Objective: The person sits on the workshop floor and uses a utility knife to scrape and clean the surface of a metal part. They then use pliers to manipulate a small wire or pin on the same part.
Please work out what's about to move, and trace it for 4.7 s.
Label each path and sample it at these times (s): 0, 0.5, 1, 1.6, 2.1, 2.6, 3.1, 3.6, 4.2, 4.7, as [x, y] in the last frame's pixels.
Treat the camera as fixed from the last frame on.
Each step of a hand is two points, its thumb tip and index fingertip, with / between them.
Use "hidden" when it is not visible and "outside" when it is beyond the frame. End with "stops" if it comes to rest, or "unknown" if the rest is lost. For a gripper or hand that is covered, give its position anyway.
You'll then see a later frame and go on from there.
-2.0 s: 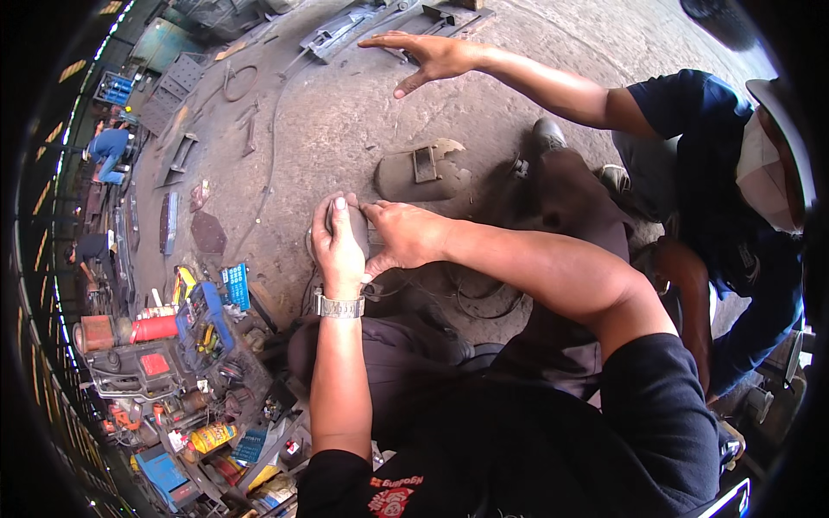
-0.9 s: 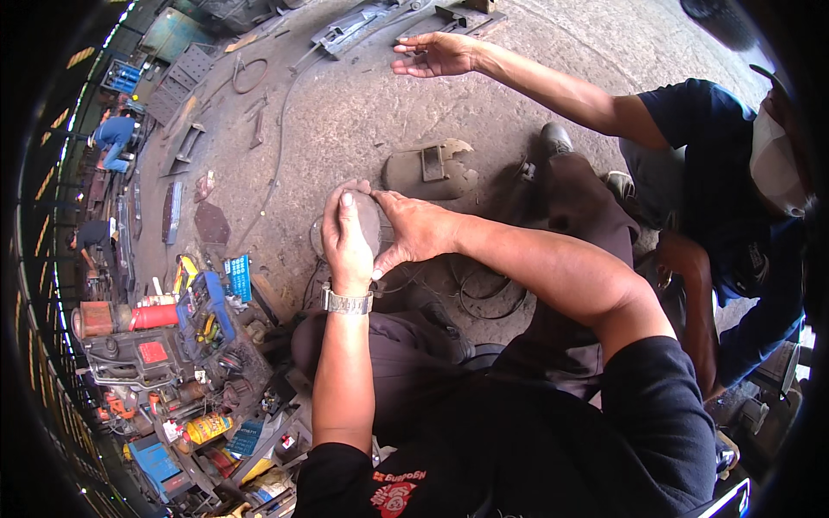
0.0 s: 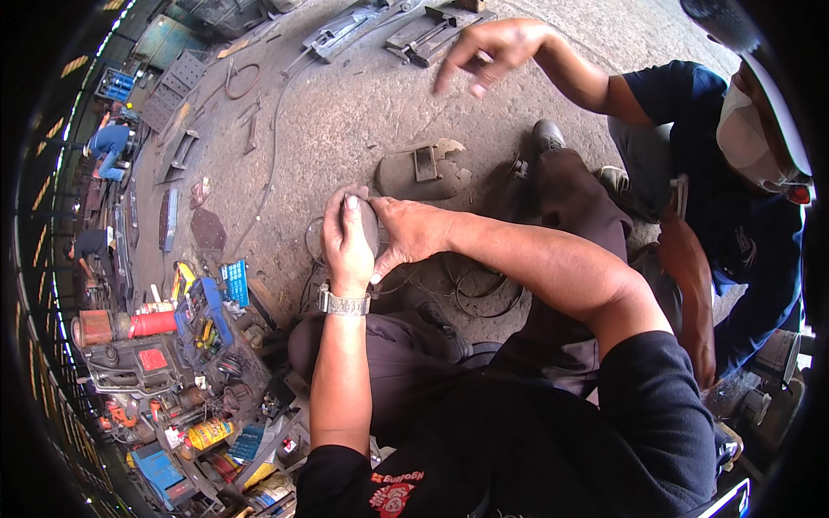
curved dark gray sheet piece: [367, 227] [370, 226] [371, 227] [372, 225] [359, 224] [364, 218] [357, 217] [321, 219] [342, 216] [356, 215]
left hand: [350, 199]/[357, 189] [355, 198]/[359, 189] [357, 199]/[358, 189] [355, 198]/[359, 189] [332, 197]/[353, 194] [329, 194]/[353, 190] [321, 195]/[348, 190] [276, 208]/[317, 183] [305, 202]/[349, 183] [322, 197]/[346, 181]
right hand: [380, 284]/[374, 205] [381, 283]/[373, 208] [382, 283]/[375, 209] [382, 281]/[375, 206] [372, 281]/[372, 206] [377, 267]/[381, 204] [378, 268]/[378, 199] [367, 219]/[364, 171] [366, 214]/[355, 178] [372, 268]/[363, 186]

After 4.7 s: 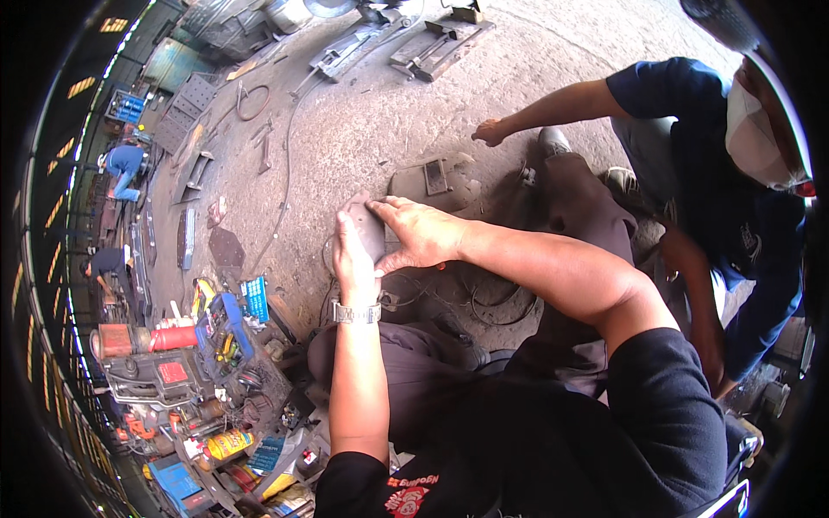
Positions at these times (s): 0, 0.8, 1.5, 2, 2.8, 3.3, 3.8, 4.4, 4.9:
curved dark gray sheet piece: [368, 228] [356, 202] [378, 191] [375, 194] [377, 201] [315, 203] [323, 205] [375, 190] [366, 191]
left hand: [335, 211]/[357, 196] [358, 214]/[355, 199] [362, 210]/[367, 208] [361, 211]/[356, 205] [361, 215]/[355, 210] [314, 219]/[317, 217] [314, 218]/[318, 212] [373, 207]/[375, 202] [357, 208]/[364, 204]
right hand: [385, 278]/[374, 200] [378, 219]/[384, 185] [394, 187]/[387, 184] [395, 191]/[393, 188] [392, 201]/[393, 176] [383, 154]/[383, 126] [377, 155]/[379, 143] [378, 191]/[378, 177] [374, 137]/[384, 114]

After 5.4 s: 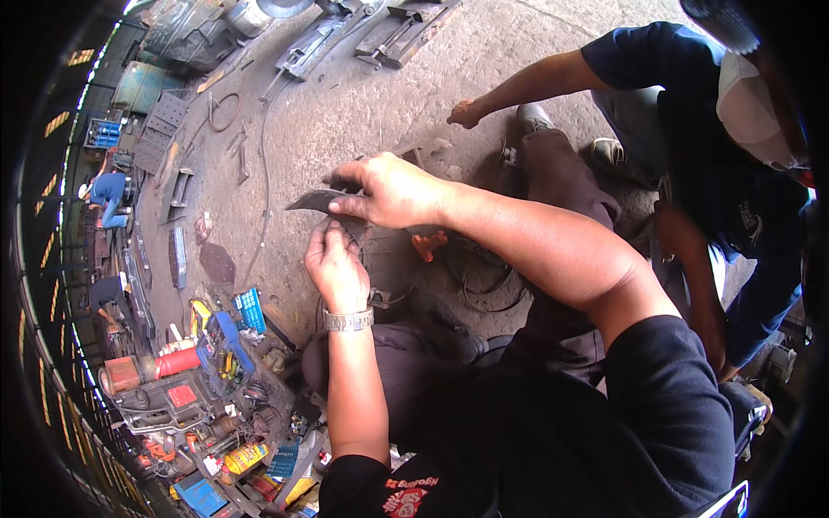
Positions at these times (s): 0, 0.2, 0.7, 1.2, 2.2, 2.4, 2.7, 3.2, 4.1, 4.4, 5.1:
curved dark gray sheet piece: [326, 206] [333, 209] [334, 206] [342, 204] [313, 217] [292, 222] [327, 207] [325, 215] [344, 196] [343, 196] [348, 206]
left hand: [334, 224]/[339, 216] [342, 225]/[347, 216] [337, 220]/[341, 223] [352, 224]/[356, 221] [326, 229]/[329, 222] [297, 238]/[301, 232] [332, 224]/[337, 216] [317, 233]/[319, 225] [348, 222]/[347, 211] [345, 221]/[344, 213] [344, 213]/[352, 223]
right hand: [337, 208]/[333, 179] [343, 209]/[346, 196] [345, 206]/[351, 189] [353, 204]/[356, 182] [336, 222]/[325, 200] [324, 225]/[304, 193] [345, 207]/[343, 186] [345, 214]/[347, 196] [357, 192]/[363, 175] [364, 194]/[366, 182] [365, 202]/[369, 187]

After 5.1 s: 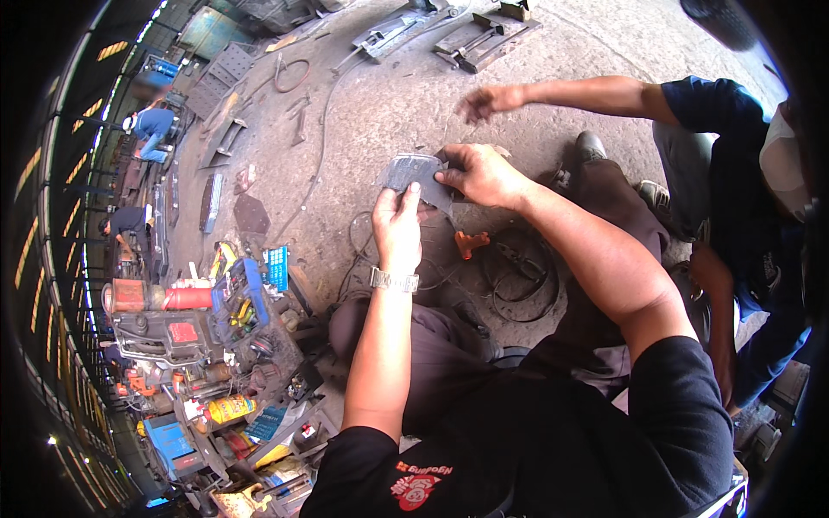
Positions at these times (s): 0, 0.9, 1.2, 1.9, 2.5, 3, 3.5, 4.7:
curved dark gray sheet piece: [418, 177] [415, 172] [417, 165] [418, 165] [409, 164] [414, 170] [434, 167] [378, 230]
left hand: [413, 184]/[418, 194] [387, 183]/[394, 172] [394, 187]/[398, 174] [416, 188]/[418, 181] [395, 179]/[395, 167] [386, 186]/[395, 181] [435, 186]/[433, 176] [373, 223]/[372, 218]
right hand: [437, 177]/[441, 166] [445, 171]/[437, 157] [451, 157]/[439, 138] [440, 161]/[436, 155] [434, 167]/[434, 145] [438, 161]/[432, 154] [428, 163]/[434, 137] [472, 253]/[470, 246]

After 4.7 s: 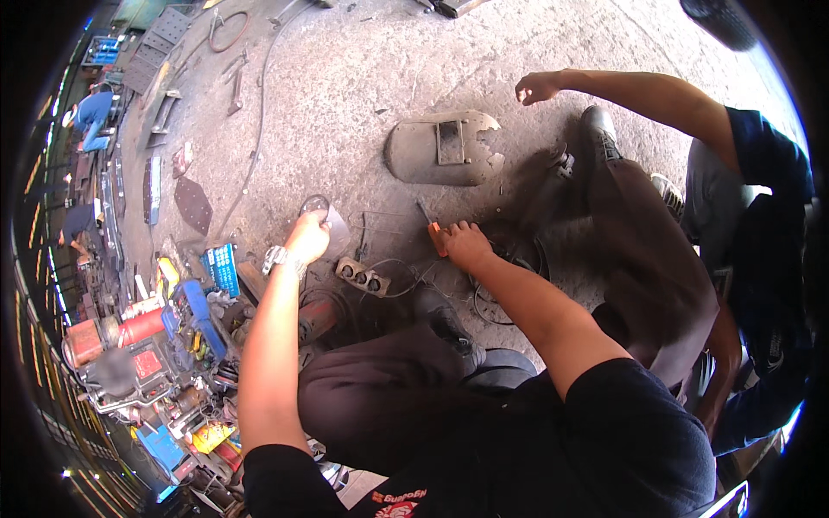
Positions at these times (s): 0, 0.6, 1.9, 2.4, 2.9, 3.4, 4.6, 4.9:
curved dark gray sheet piece: [334, 231] [377, 263] hidden hidden hidden hidden hidden hidden
orange soldering gun: [438, 237] [454, 210] [461, 199] [449, 172] [490, 184] stops
worn gray welding mask: [443, 148] [443, 148] [372, 179] [335, 206] [374, 247] [403, 243] stops
left hand: [327, 222]/[325, 213] [380, 254]/[380, 251] [357, 155]/[361, 159] [314, 217]/[304, 202] [341, 289]/[342, 261] [393, 286]/[377, 247] [419, 302]/[406, 268] [419, 301]/[407, 269]
right hand: [450, 244]/[447, 234] [447, 223]/[455, 205] [442, 214]/[455, 199] [419, 193]/[426, 180] [472, 201]/[465, 189] stops

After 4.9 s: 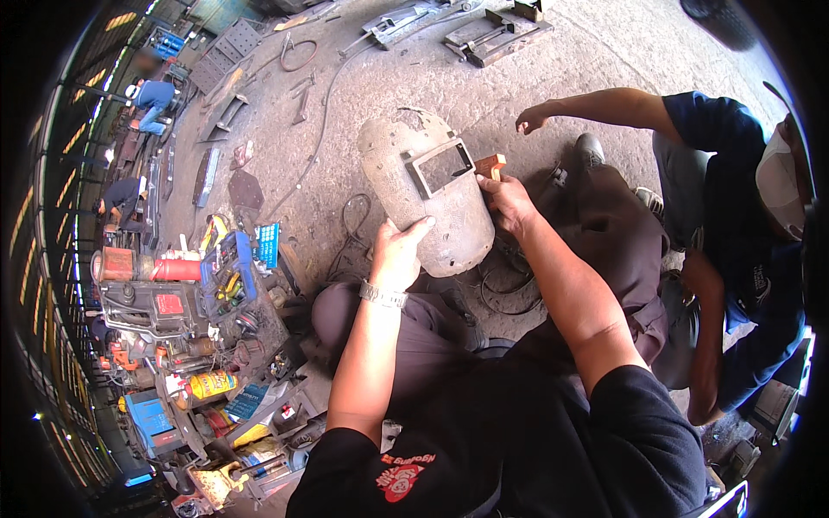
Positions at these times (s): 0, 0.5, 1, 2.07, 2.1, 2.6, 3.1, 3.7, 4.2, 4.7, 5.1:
orange soldering gun: [490, 166] [485, 164] [492, 175] [471, 210] [472, 210] [469, 212] stops
worn gray welding mask: [426, 192] [425, 191] [389, 181] [397, 183] stops
left hand: [432, 223]/[427, 205] [427, 221]/[422, 204] [403, 205]/[397, 190] [411, 206]/[406, 194] [411, 206]/[406, 195] [411, 209]/[407, 198] [412, 210]/[408, 200] [412, 212]/[406, 197] stops
right hand: [477, 177]/[472, 175] [471, 176]/[469, 175] [481, 202]/[476, 180] [468, 230]/[465, 209] [468, 230]/[464, 209] [466, 229]/[475, 221] [471, 232]/[469, 215] [468, 232]/[478, 225] stops

